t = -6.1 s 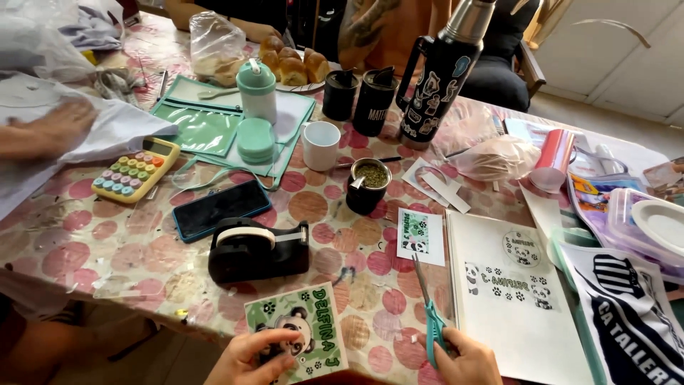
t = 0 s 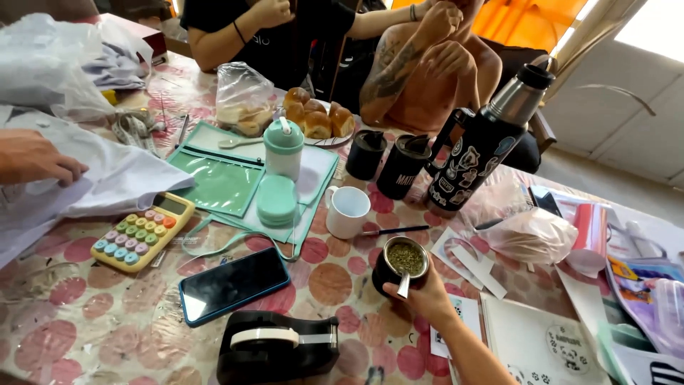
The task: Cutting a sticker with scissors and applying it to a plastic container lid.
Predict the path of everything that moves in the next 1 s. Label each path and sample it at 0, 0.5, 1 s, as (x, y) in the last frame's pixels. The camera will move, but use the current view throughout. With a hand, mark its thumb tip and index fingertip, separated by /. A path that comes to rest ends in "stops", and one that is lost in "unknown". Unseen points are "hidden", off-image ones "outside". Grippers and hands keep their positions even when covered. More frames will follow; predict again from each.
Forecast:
black mate cup with metal straw: (402, 267) (419, 313) outside
right hand: (384, 286)/(407, 251) (401, 347)/(419, 294) outside/(456, 347)

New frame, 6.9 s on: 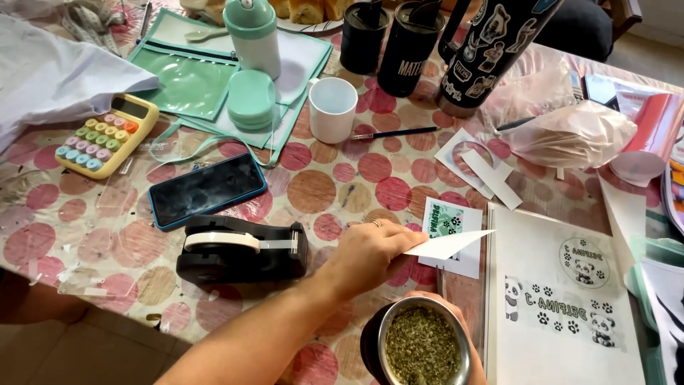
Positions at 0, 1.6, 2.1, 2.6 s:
large green panda sticker: (449, 244) hidden (429, 219) (450, 223)
left hand: (412, 251)/(421, 241) (422, 219)/(411, 218) (419, 217)/(430, 205) (416, 233)/(427, 218)

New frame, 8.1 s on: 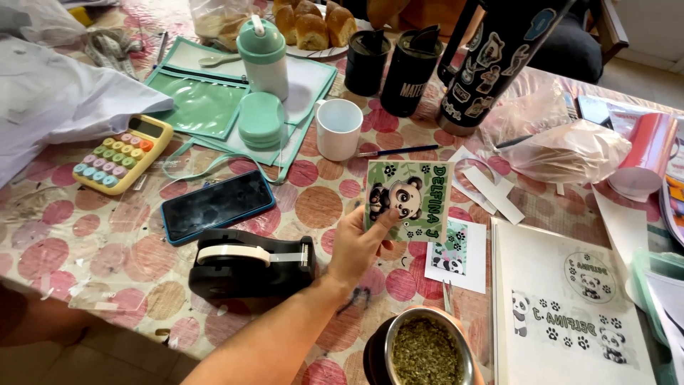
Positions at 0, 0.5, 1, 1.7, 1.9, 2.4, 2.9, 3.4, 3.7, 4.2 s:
scissors with turquoise handles: (448, 298) hidden hidden (446, 352) (451, 359) (448, 375) outside outside stops
large green panda sticker: (407, 201) (398, 188) (284, 231) outside outside outside outside outside stops
black mate cup with metal straw: hidden (406, 321) (393, 311) (374, 296) stops
left hand: (398, 211)/(391, 227) (393, 219)/(399, 220) (293, 274)/(289, 282) outside/(192, 370) outside outside outside outside outside outside

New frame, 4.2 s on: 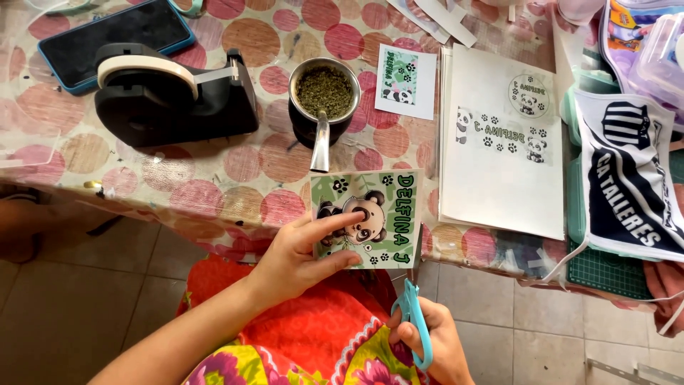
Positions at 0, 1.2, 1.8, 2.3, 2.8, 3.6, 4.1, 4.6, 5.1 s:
scissors with turquoise handles: (411, 296) (413, 297) (415, 304) (422, 303) (426, 305) (433, 297) (461, 264) (516, 270) (511, 312)
large green panda sticker: (366, 219) (370, 233) (375, 245) (382, 256) (388, 266) (390, 272) (385, 265) (394, 255) (377, 227)
left hand: (355, 258)/(359, 215) (358, 271)/(364, 227) (361, 284)/(368, 239) (366, 292)/(375, 247) (369, 301)/(381, 255) (369, 305)/(383, 263) (368, 304)/(381, 257) (359, 258)/(369, 238) (372, 251)/(380, 231)
right hand: (400, 321)/(392, 332) (392, 315)/(394, 331) (392, 314)/(396, 328) (396, 310)/(392, 310) (398, 321)/(393, 305) (395, 308)/(392, 289) (441, 288)/(428, 291) (443, 267)/(480, 241) (465, 327)/(454, 288)

